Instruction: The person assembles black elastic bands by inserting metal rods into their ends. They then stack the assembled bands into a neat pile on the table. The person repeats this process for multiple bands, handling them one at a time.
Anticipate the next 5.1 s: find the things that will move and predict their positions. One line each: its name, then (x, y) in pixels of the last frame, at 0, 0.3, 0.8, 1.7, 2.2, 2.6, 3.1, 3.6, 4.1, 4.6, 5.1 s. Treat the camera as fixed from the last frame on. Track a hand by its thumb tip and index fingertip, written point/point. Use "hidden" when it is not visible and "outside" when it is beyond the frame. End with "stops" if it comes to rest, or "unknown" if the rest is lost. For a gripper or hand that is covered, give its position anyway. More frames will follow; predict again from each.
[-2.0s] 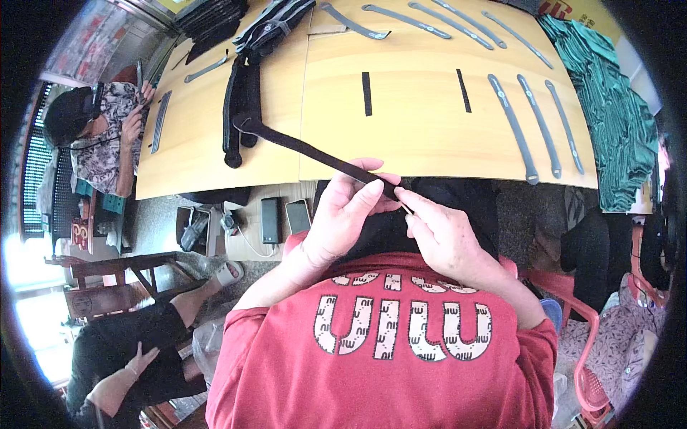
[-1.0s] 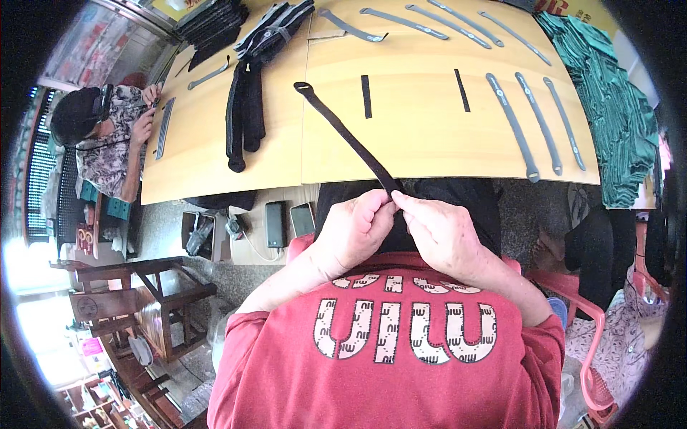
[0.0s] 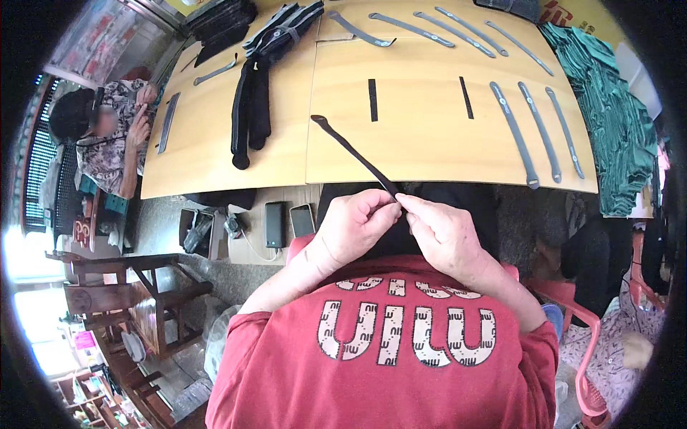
gray hook-and-loop strap: (363, 161) (368, 158) (362, 153) (346, 167) (354, 175) (364, 161) (376, 151) (360, 161) (345, 174) (328, 162) (362, 170)
gray hook-and-loop strap: (363, 161) (368, 158) (362, 153) (346, 167) (354, 175) (363, 161) (376, 150) (360, 161) (345, 174) (328, 163) (362, 171)
thin wooden stick: (440, 250) (440, 251) (436, 245) (431, 235) (439, 246) hidden hidden hidden hidden hidden hidden
left hand: (393, 206)/(393, 209) (391, 207)/(393, 213) (390, 198)/(395, 198) (388, 194)/(391, 194) (393, 205)/(391, 212) (392, 206)/(387, 212) (386, 200)/(393, 208) (385, 202)/(387, 210) (392, 204)/(390, 210) (388, 199)/(379, 209) (373, 205)/(367, 227)
right hand: (415, 217)/(405, 197) (414, 221)/(401, 204) (409, 211)/(403, 184) (409, 202)/(397, 187) (413, 210)/(395, 198) (409, 221)/(396, 196) (403, 217)/(395, 190) (410, 210)/(407, 189) (401, 203)/(404, 197) (400, 194)/(401, 192) (389, 221)/(401, 222)

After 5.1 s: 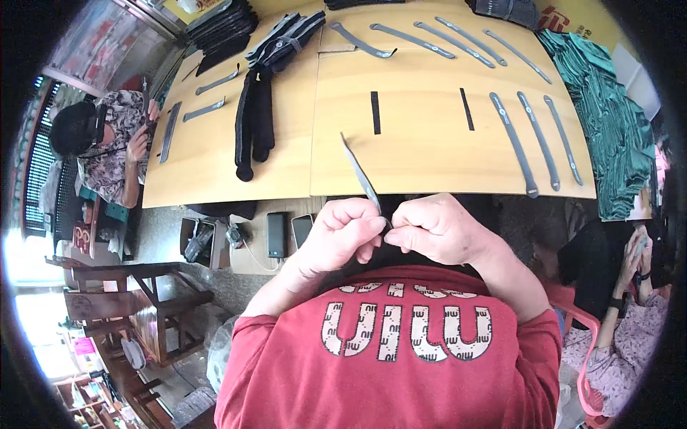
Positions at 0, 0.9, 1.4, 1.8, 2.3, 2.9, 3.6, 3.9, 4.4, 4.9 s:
gray hook-and-loop strap: (366, 184) (438, 207) (459, 260) (564, 232) (562, 209) (546, 195) (557, 198) (562, 203) (517, 199) (366, 171)
gray hook-and-loop strap: (366, 184) (434, 208) (436, 258) (142, 120) (296, 66) (313, 92) (310, 105) stops
left hand: (378, 219)/(372, 240) (454, 262)/(425, 267) (408, 271)/(370, 261) (139, 166)/(144, 179) (278, 72)/(281, 65) (327, 121)/(318, 104) (376, 55)/(391, 46) (457, 65)/(465, 58) (467, 188)/(470, 192) (326, 192)/(336, 189)
right hand: (393, 234)/(404, 234) (456, 254)/(468, 253) (499, 283)/(506, 275) (590, 307)/(593, 307) (600, 286)/(593, 299) (601, 261)/(583, 271) (599, 259)/(588, 267) (607, 266)/(594, 274) (577, 223)/(571, 230) (383, 94)/(386, 102)

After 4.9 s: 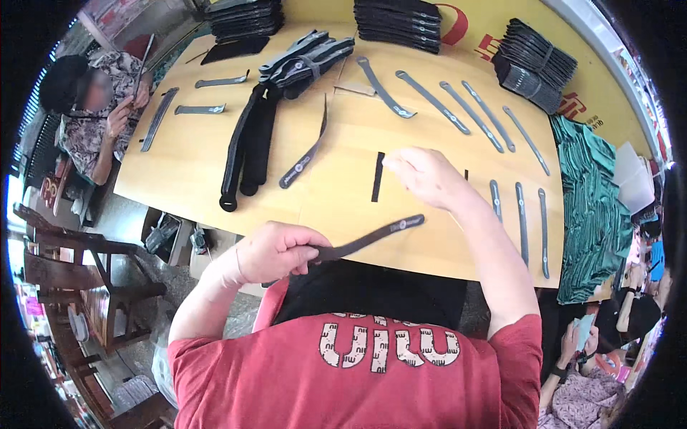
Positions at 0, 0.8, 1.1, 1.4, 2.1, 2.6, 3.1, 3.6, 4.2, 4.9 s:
gray hook-and-loop strap: (360, 243) (374, 251) (419, 228) (425, 193) (420, 177) (417, 175) stops
gray hook-and-loop strap: (315, 147) (315, 147) (315, 147) (315, 147) (315, 147) (315, 147) (315, 147) (315, 147) (312, 147) (412, 199)
left hand: (315, 254)/(325, 250) (337, 251)/(340, 249) (371, 208)/(373, 213) (374, 174)/(371, 180) (372, 158)/(358, 163) (372, 162)/(363, 152) (381, 193)/(381, 171) (372, 173)/(367, 158) (297, 159)/(293, 153) (357, 171)/(370, 176)
right hand: (394, 163)/(393, 168) (373, 163)/(357, 156) (452, 238)/(445, 238) (473, 202)/(467, 206) (468, 184)/(470, 187) (463, 184)/(469, 187) (440, 184)/(449, 170) (462, 211)/(475, 182) (377, 216)/(365, 217) (417, 197)/(409, 207)

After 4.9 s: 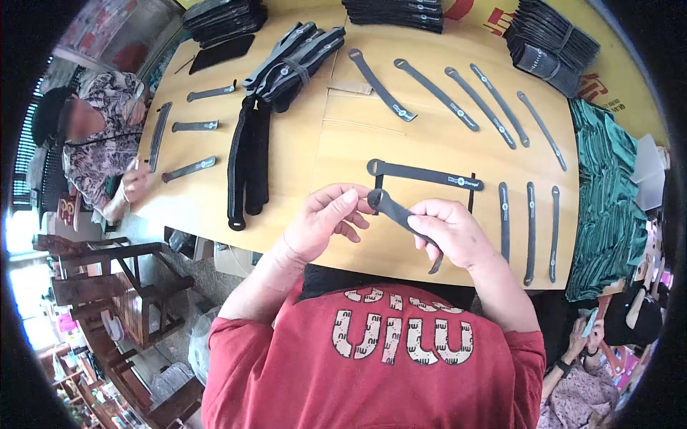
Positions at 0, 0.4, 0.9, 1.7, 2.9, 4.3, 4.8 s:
gray hook-and-loop strap: (408, 219) (410, 213) (419, 184) (420, 184) (422, 184) (425, 178) (425, 178)
gray hook-and-loop strap: (506, 231) (506, 231) (506, 231) (506, 231) (506, 231) (499, 238) (459, 247)
left hand: (351, 195)/(367, 194) (356, 195)/(359, 201) (367, 173)/(357, 179) (369, 172)/(356, 176) (362, 174)/(352, 176) (398, 232)/(398, 227) (427, 225)/(430, 211)
right hand: (413, 219)/(406, 225) (455, 227)/(450, 229) (473, 194)/(471, 197) (473, 193)/(475, 198) (481, 193)/(486, 200) (494, 225)/(499, 222) (446, 233)/(447, 236)

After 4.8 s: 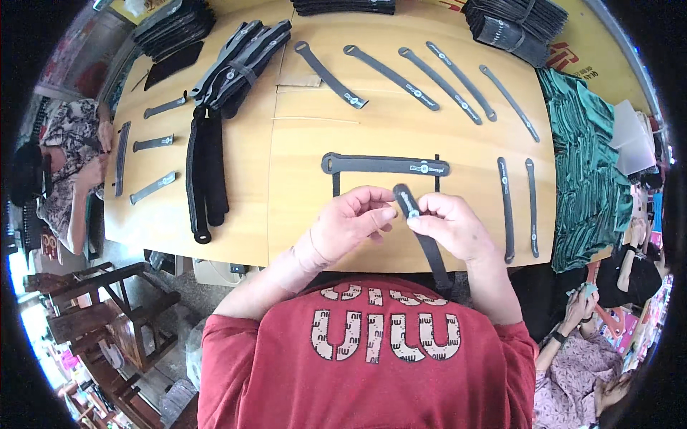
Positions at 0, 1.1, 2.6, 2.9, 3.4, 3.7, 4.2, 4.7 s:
gray hook-and-loop strap: (425, 236) (382, 174) (381, 176) (383, 174) stops
gray hook-and-loop strap: (507, 209) (507, 209) (507, 209) (507, 209) (507, 209) (502, 212) (454, 200) (385, 187)
left hand: (389, 216)/(392, 200) (321, 172)/(318, 178) (316, 172)/(307, 179) (314, 170)/(305, 170) (337, 198)/(337, 169) (334, 191)/(334, 167) (395, 241)/(399, 240) (324, 183)/(327, 187)
right hand: (411, 222)/(412, 223) (445, 180)/(443, 171) (446, 178)/(449, 174) (450, 177)/(451, 167) (489, 197)/(494, 183) (499, 205)/(506, 193) (472, 182)/(472, 176) (445, 193)/(442, 186)

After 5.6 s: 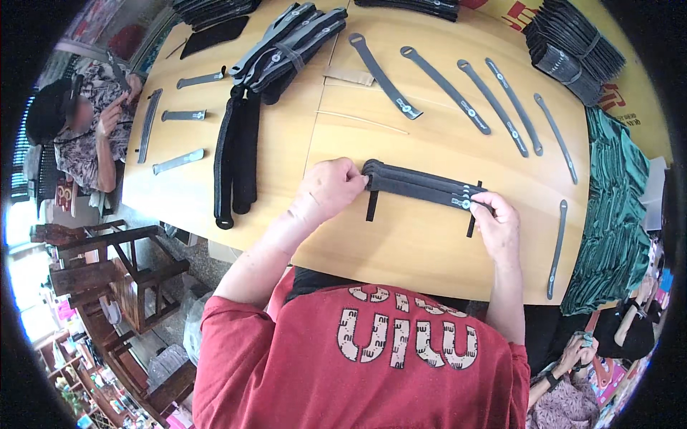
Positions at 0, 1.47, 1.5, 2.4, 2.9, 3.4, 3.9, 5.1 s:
gray hook-and-loop strap: (558, 249) (558, 249) (558, 249) (518, 255) (434, 255) (421, 195) stops
left hand: (363, 178)/(350, 182) (359, 191)/(354, 170) (363, 196)/(359, 168) (390, 223)/(398, 208) (389, 229)/(388, 233) (363, 188)/(355, 194) (364, 184)/(351, 188) (357, 183)/(345, 187)
right hand: (474, 206)/(475, 201) (492, 210)/(496, 199) (494, 211)/(498, 198) (520, 243)/(517, 244) (442, 263)/(449, 266) (479, 208)/(479, 205) (478, 208)/(479, 205) (483, 210)/(483, 210)

